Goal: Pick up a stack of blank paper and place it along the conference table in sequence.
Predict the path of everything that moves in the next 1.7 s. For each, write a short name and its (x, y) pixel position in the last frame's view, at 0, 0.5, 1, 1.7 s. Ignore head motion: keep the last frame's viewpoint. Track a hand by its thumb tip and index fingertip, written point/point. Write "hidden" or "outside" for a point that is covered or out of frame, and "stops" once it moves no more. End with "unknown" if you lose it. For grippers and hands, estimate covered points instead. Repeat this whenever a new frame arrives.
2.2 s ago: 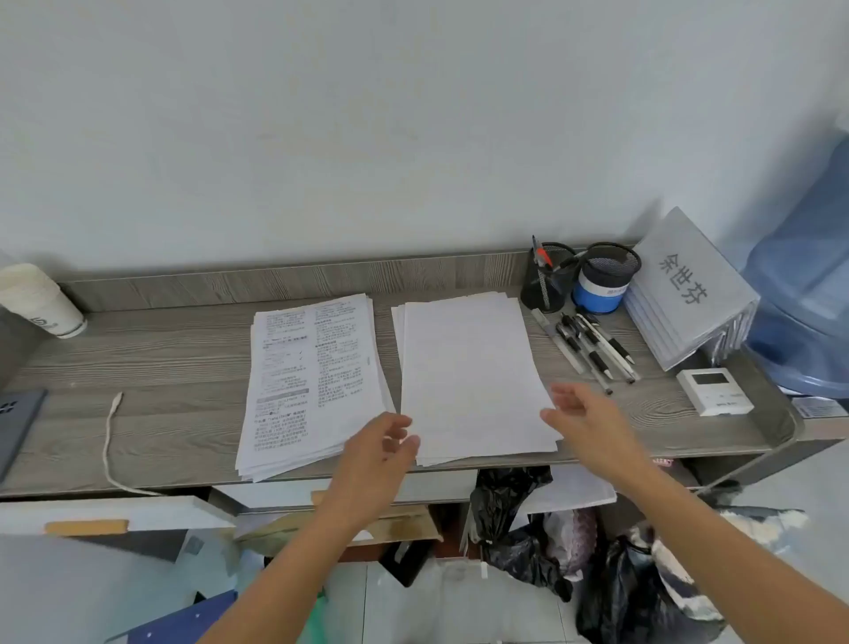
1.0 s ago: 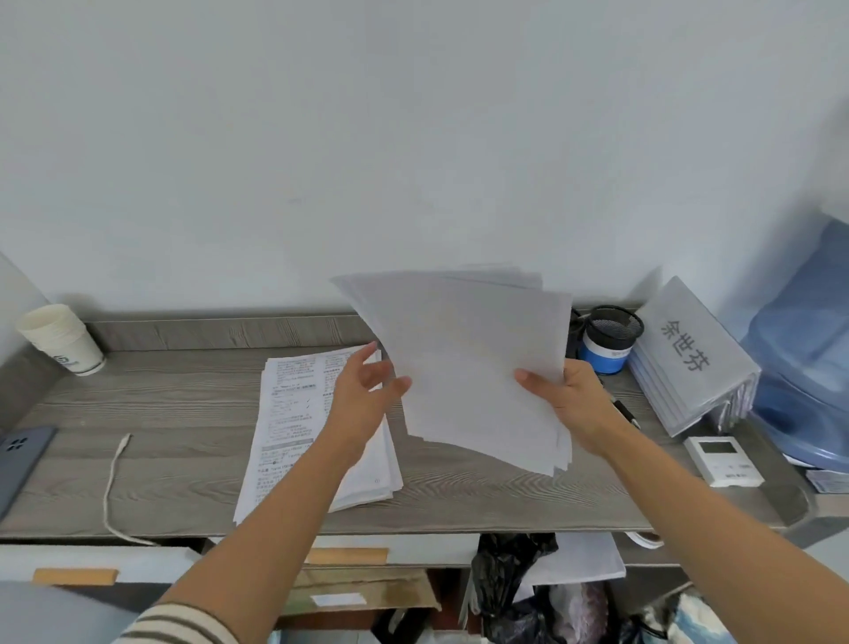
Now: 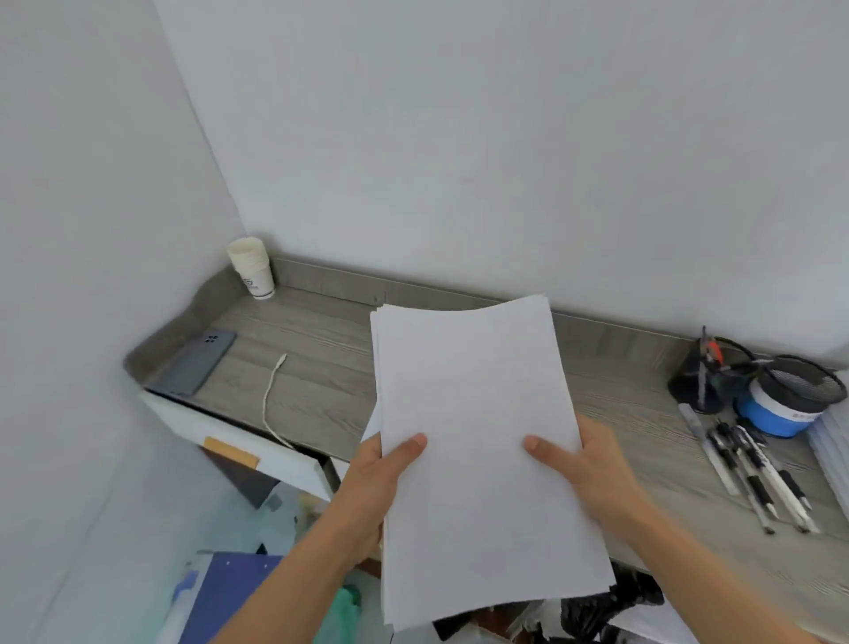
stack of blank white paper: (480, 458) outside hidden hidden
left hand: (424, 437)/(429, 429) outside unknown
right hand: (527, 440)/(526, 428) (418, 637)/(398, 619) unknown

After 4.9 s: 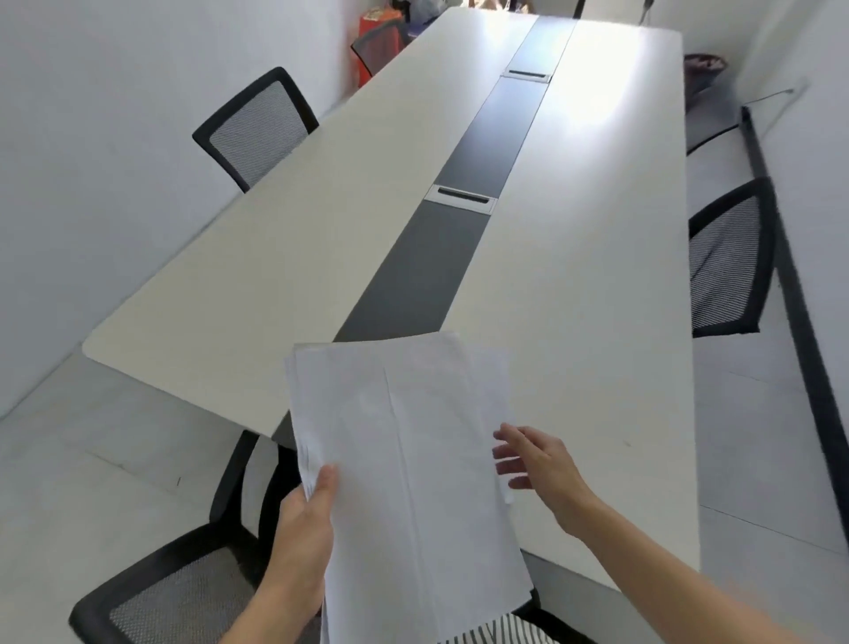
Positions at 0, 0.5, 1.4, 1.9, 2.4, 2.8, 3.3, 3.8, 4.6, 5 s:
stack of blank white paper: (409, 489) (681, 539) outside outside outside (814, 159) (740, 160) (745, 193) (742, 174) (804, 128)
blank white paper sheet: hidden hidden hidden hidden hidden hidden hidden (637, 200) (615, 211) (615, 211)
left hand: (335, 461)/(352, 467) (626, 487)/(625, 499) outside outside outside (776, 166)/(771, 175) (746, 158)/(727, 174) (765, 188)/(735, 214) (736, 171)/(712, 194) (787, 119)/(779, 129)
right hand: (503, 426)/(491, 441) (749, 555)/(737, 549) outside outside outside (848, 137)/(830, 143) (723, 137)/(713, 143) (664, 173)/(675, 169) (710, 148)/(700, 162) (808, 111)/(802, 123)

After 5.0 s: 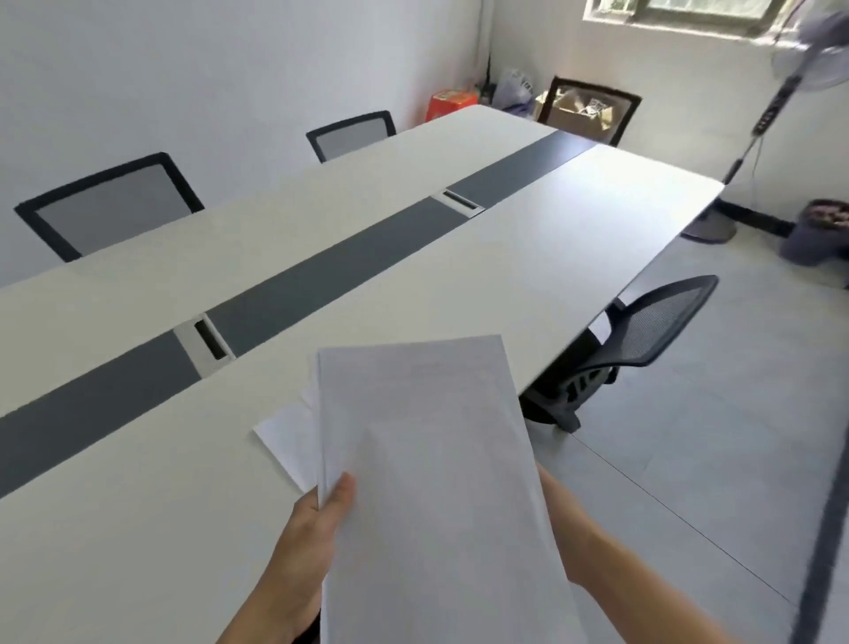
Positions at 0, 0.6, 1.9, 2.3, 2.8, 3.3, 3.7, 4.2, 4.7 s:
stack of blank white paper: (435, 491) (803, 475) (776, 239) (697, 246) (637, 239) (622, 246) (647, 212) (719, 198) (845, 184)
blank white paper sheet: hidden hidden hidden hidden (629, 225) (600, 251) (590, 244) stops
left hand: (353, 474)/(378, 474) (733, 417)/(744, 424) (740, 223)/(734, 234) (669, 236)/(665, 244) (612, 233)/(603, 237) (607, 239)/(590, 253) (621, 209)/(616, 215) (684, 191)/(687, 197) (814, 167)/(815, 175)
right hand: (502, 452)/(477, 471) outside (817, 234)/(806, 236) (731, 253)/(729, 255) (669, 215)/(659, 218) (640, 230)/(628, 233) (642, 203)/(636, 209) (761, 164)/(736, 183) outside

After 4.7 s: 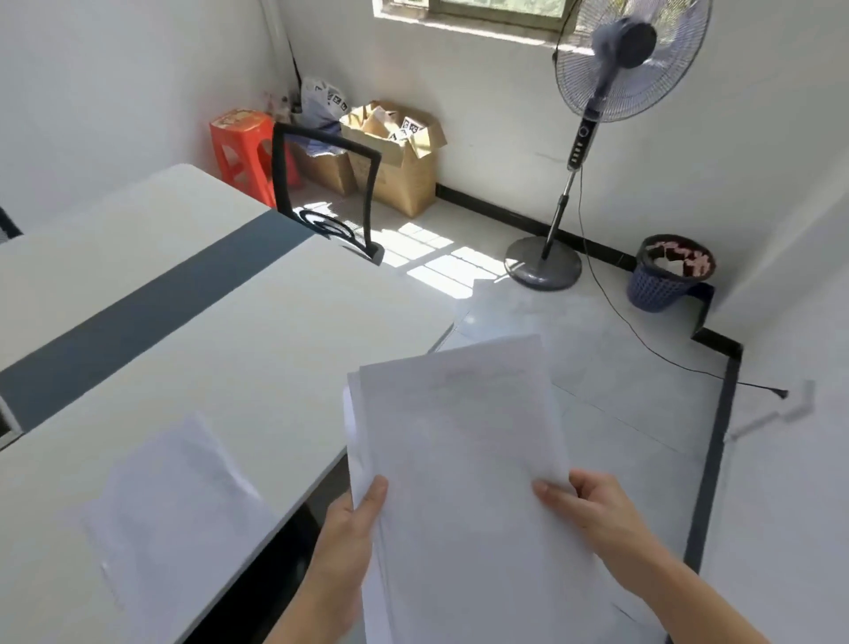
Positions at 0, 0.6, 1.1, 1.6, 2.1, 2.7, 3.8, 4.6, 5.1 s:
stack of blank white paper: (467, 494) (528, 276) (498, 186) (437, 148) (352, 125) (298, 151) (317, 139) (289, 76) (277, 48)
blank white paper sheet: hidden hidden hidden hidden hidden (287, 193) (220, 245) stops
left hand: (388, 477)/(409, 477) (467, 268)/(477, 277) (453, 180)/(462, 183) (403, 160)/(404, 158) (324, 136)/(327, 131) (300, 151)/(296, 158) (326, 146)/(321, 145) unknown
right hand: (535, 486)/(531, 499) (568, 276)/(563, 285) (531, 179)/(530, 197) (460, 133)/(454, 142) (371, 113)/(369, 124) (288, 144)/(293, 146) (260, 162)/(256, 172) unknown

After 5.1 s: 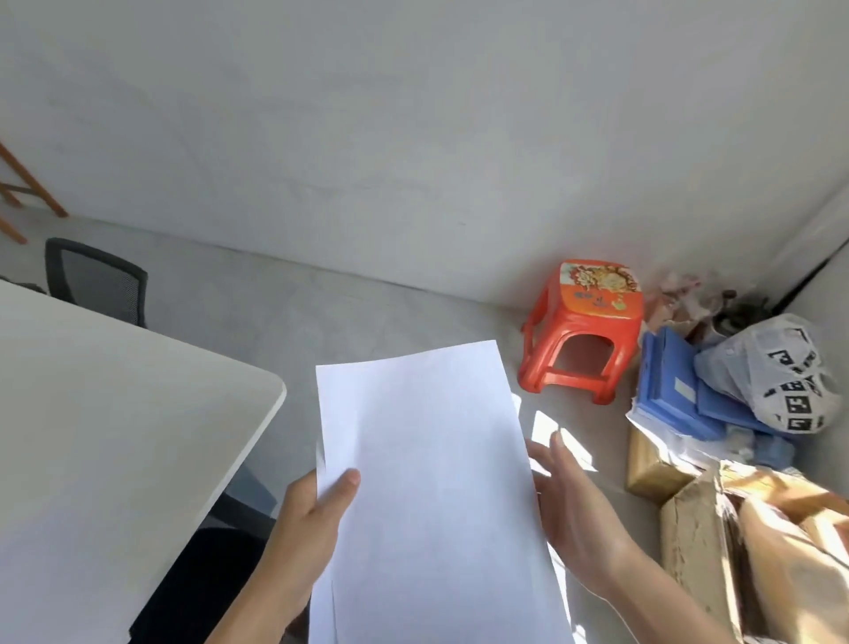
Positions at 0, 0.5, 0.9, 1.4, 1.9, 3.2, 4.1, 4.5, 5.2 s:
stack of blank white paper: (431, 498) (417, 281) (366, 223) (282, 199) (164, 198) (51, 290) (2, 213) (47, 157) (10, 133)
left hand: (360, 462)/(370, 445) (361, 282)/(359, 284) (326, 239)/(330, 234) (259, 229)/(256, 233) (129, 226)/(137, 224) (42, 302)/(39, 299) outside (31, 180)/(38, 175) outside
right hand: (539, 430)/(494, 443) (457, 255)/(469, 284) (401, 223)/(404, 239) (312, 191)/(313, 194) (204, 192)/(220, 196) (11, 294)/(8, 287) (14, 209)/(16, 213) (58, 158)/(68, 159) (22, 130)/(38, 130)

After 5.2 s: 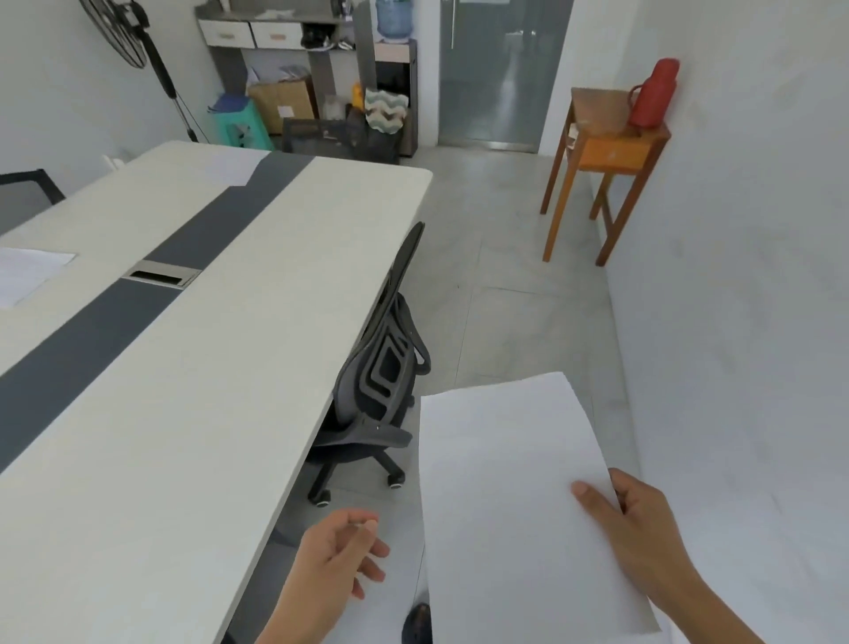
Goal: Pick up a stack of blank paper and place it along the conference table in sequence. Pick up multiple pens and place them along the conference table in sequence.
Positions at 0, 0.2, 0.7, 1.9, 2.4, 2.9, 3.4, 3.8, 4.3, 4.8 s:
stack of blank white paper: (528, 511) (519, 414) (501, 248) (333, 254) (336, 258) (336, 258) (336, 258) hidden hidden hidden
left hand: (371, 527)/(379, 525) (387, 410)/(398, 410) (403, 306)/(409, 304) (330, 288)/(333, 287) (335, 242)/(339, 241) (425, 169)/(425, 177) (473, 152)/(475, 153) (464, 101)/(465, 110) (439, 92)/(442, 93) (395, 79)/(397, 79)
right hand: (575, 487)/(598, 519) (565, 402)/(573, 421) (525, 242)/(526, 250) (353, 246)/(357, 242) (373, 200)/(372, 201) (501, 180)/(497, 178) (544, 148)/(540, 146) (528, 104)/(524, 102) (495, 84)/(494, 82) (434, 56)/(431, 55)

